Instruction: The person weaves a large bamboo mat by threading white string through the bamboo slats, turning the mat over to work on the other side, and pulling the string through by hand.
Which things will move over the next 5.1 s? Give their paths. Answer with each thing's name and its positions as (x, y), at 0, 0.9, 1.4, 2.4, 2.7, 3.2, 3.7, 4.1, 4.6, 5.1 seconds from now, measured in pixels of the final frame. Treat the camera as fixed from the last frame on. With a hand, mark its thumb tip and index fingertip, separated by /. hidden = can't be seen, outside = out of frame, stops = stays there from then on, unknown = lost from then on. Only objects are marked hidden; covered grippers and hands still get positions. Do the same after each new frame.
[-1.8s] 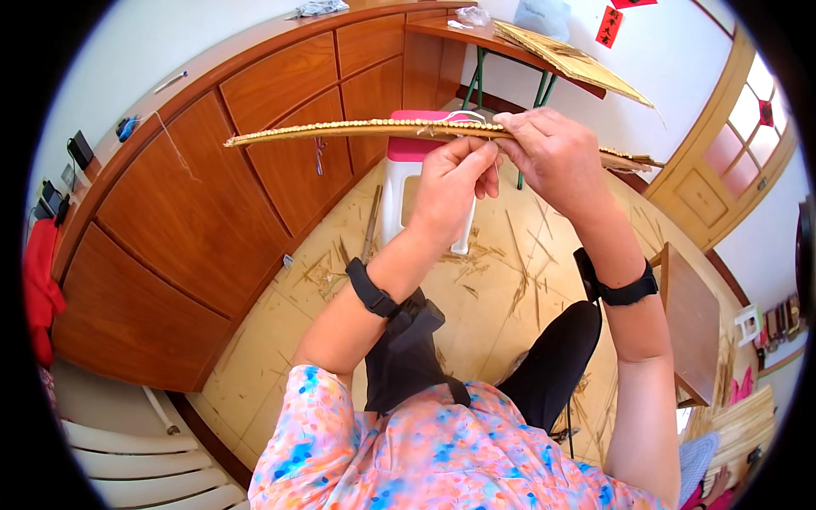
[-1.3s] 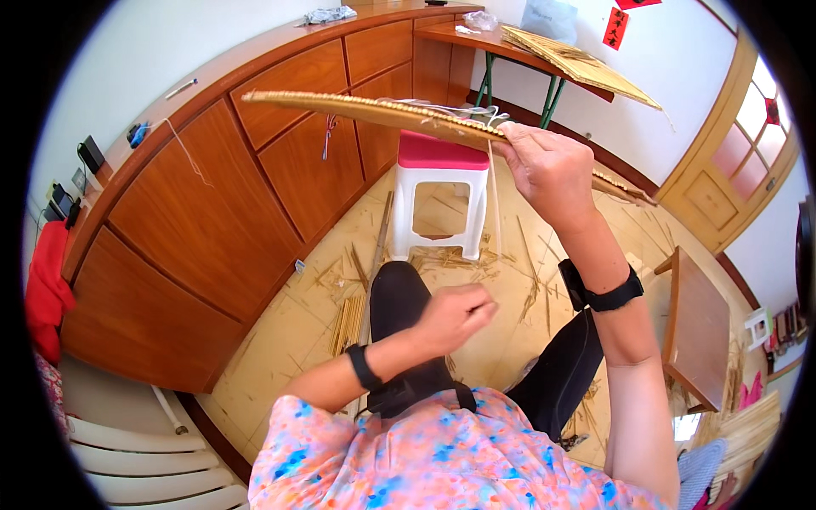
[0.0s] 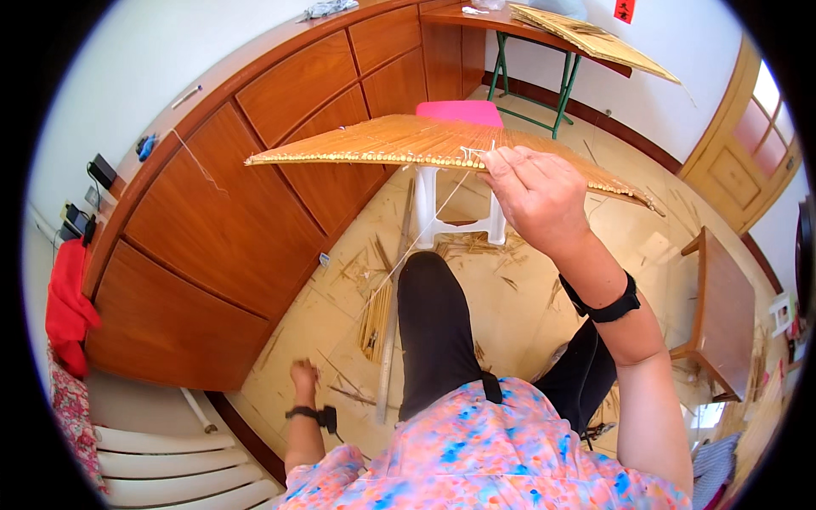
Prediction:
large bamboo mat: (440, 143) (446, 161) (448, 154) (428, 69) (431, 67) (432, 66) (432, 65) (433, 65) (437, 111) (450, 194)
white string: (440, 210) (468, 244) (444, 292) (475, 94) (485, 66) (484, 61) (481, 67) (481, 70) (436, 266) hidden
metal sewing needle: hidden hidden hidden (467, 68) (483, 62) (481, 57) (482, 59) (481, 61) (483, 144) hidden
left hand: (306, 356)/(310, 361) (445, 274)/(453, 275) (423, 284)/(431, 291) (458, 93)/(460, 92) (471, 91)/(470, 89) (473, 89)/(474, 82) (473, 89)/(474, 83) (472, 89)/(474, 83) (465, 169)/(472, 159) (471, 303)/(476, 294)
right hand: (494, 177)/(490, 153) (504, 222)/(497, 198) (511, 213)/(507, 195) (510, 49)/(510, 30) (506, 46)/(510, 28) (509, 45)/(506, 25) (508, 46)/(503, 26) (505, 48)/(504, 29) (509, 127)/(510, 106) (507, 288)/(495, 271)

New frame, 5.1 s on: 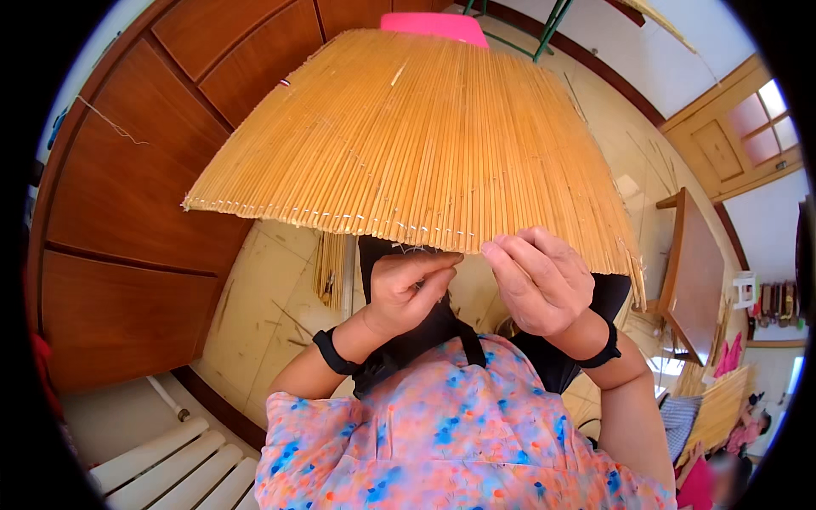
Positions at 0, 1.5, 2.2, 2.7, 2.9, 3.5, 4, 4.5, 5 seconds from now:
large bamboo mat: (427, 127) (430, 143) (434, 140) (436, 139) (438, 139) stops
left hand: (449, 271)/(456, 260) (451, 282)/(457, 268) (451, 277)/(460, 271) (449, 280)/(457, 277) (445, 281)/(456, 269) (444, 283)/(456, 266) stops
right hand: (505, 265)/(493, 244) (490, 289)/(484, 270) (499, 286)/(490, 264) (501, 287)/(494, 263) stops

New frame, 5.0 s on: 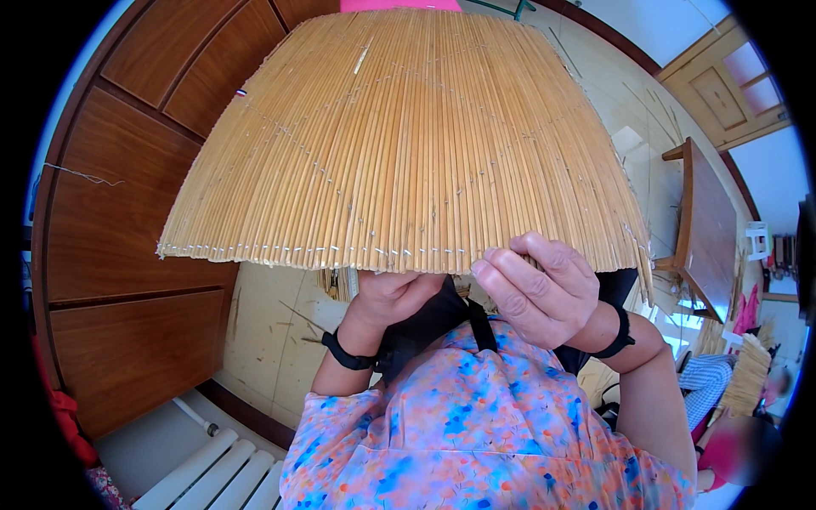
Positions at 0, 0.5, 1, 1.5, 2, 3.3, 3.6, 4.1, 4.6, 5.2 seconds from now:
left hand: (435, 266)/(444, 255) (437, 272)/(448, 260) (437, 278)/(436, 280) (443, 274)/(448, 269) (449, 272)/(451, 264) (448, 276)/(445, 281) (452, 271)/(454, 268) (454, 269)/(456, 260) (443, 264)/(452, 249) (447, 262)/(452, 259)

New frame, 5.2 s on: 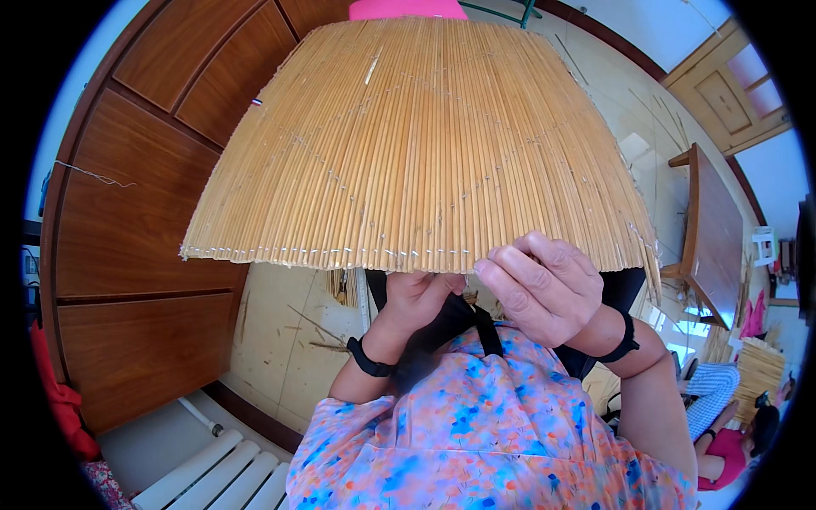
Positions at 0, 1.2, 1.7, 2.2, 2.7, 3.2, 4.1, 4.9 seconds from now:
large bamboo mat: (413, 130) (418, 141) (441, 151) (460, 150) (469, 156) (471, 153) (464, 155) (472, 158)
white string: hidden hidden (446, 271) (446, 271) (459, 268) (476, 263) (294, 210) (363, 184)
left hand: (454, 267)/(459, 264) (458, 274)/(468, 265) (421, 296)/(417, 284) (449, 275)/(459, 270) (482, 270)/(486, 261) (506, 266)/(510, 265) unknown
right hand: (491, 283)/(488, 262) (498, 300)/(485, 278) (490, 282)/(482, 271) (485, 278)/(478, 279) (484, 271)/(479, 272) (482, 272)/(481, 283) (474, 268)/(475, 283) (482, 268)/(480, 274)

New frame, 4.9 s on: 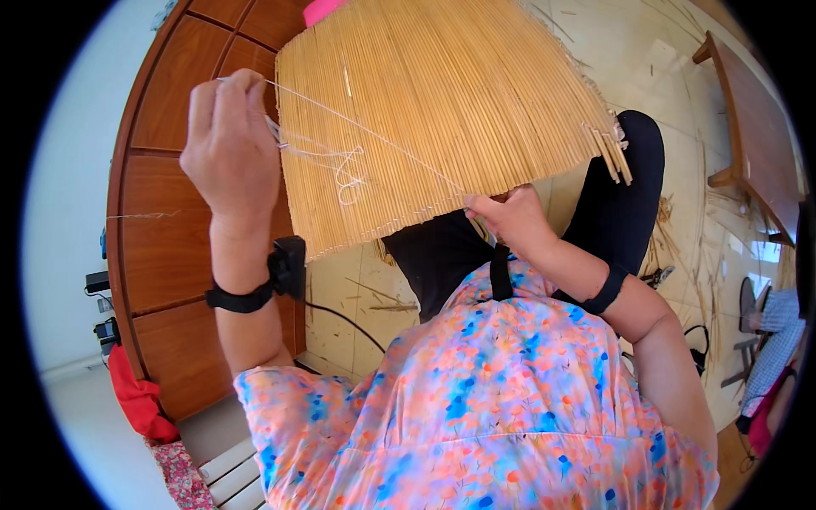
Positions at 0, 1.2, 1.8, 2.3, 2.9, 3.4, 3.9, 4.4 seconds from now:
white string: (325, 153) (362, 147) (361, 172) stops
left hand: (251, 83)/(254, 74) (410, 173)/(406, 170) (427, 215)/(434, 205) (421, 212)/(434, 199) (417, 215)/(432, 199) (438, 207)/(436, 204) (447, 210)/(442, 209) (475, 217)/(461, 208)
right hand: (468, 195)/(471, 202) (467, 207)/(465, 209) (465, 212)/(463, 211) (466, 213)/(462, 210) (465, 213)/(462, 210) (465, 210)/(465, 207) (466, 209)/(465, 209) (473, 213)/(474, 215)

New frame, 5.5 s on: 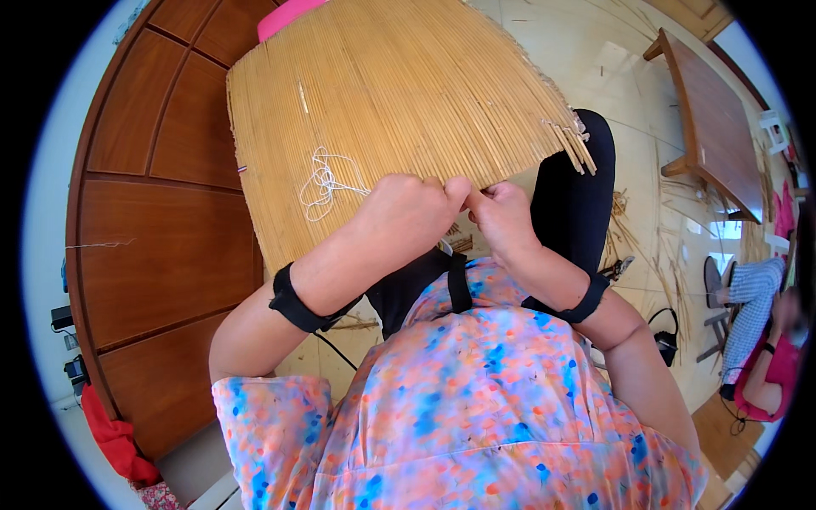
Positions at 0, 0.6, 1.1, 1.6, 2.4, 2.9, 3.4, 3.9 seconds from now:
large bamboo mat: (380, 102) (372, 118) (361, 144) (308, 154) (268, 125) (294, 162) (312, 160) (317, 148)
white string: (324, 181) (320, 195) (320, 195) (302, 142) (301, 238) (333, 201) (376, 142) (407, 115)
left hand: (441, 206)/(439, 197) (448, 287)/(449, 277) (439, 190)/(463, 193) (414, 141)/(444, 166) (270, 422)/(252, 418) (263, 334)/(265, 332) (367, 257)/(346, 241) (465, 255)/(470, 250)
right hand: (456, 189)/(453, 197) (460, 180)/(462, 189) (521, 200)/(509, 177) (449, 121)/(414, 101) (381, 68)/(359, 48) (422, 172)/(385, 150) (438, 201)/(406, 184) (453, 178)/(432, 160)

